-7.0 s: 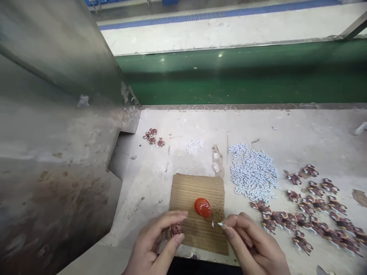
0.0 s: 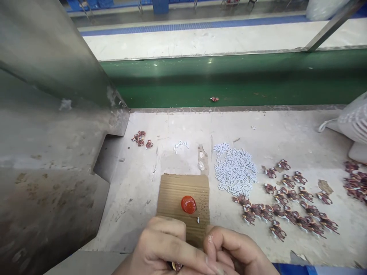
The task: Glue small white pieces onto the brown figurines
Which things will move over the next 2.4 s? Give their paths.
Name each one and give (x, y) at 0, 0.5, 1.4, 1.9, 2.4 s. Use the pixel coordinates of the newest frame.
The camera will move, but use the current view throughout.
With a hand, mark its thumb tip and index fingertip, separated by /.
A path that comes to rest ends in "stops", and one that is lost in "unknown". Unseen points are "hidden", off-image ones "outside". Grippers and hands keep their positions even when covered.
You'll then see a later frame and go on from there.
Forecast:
brown figurine: (175, 267) (172, 262) (141, 215) (141, 210) (140, 217)
small white piece: hidden (206, 256) (197, 212) stops
left hand: outside (208, 268)/(206, 260) (143, 215)/(149, 211) (139, 218)/(147, 199) (136, 219)/(144, 217)

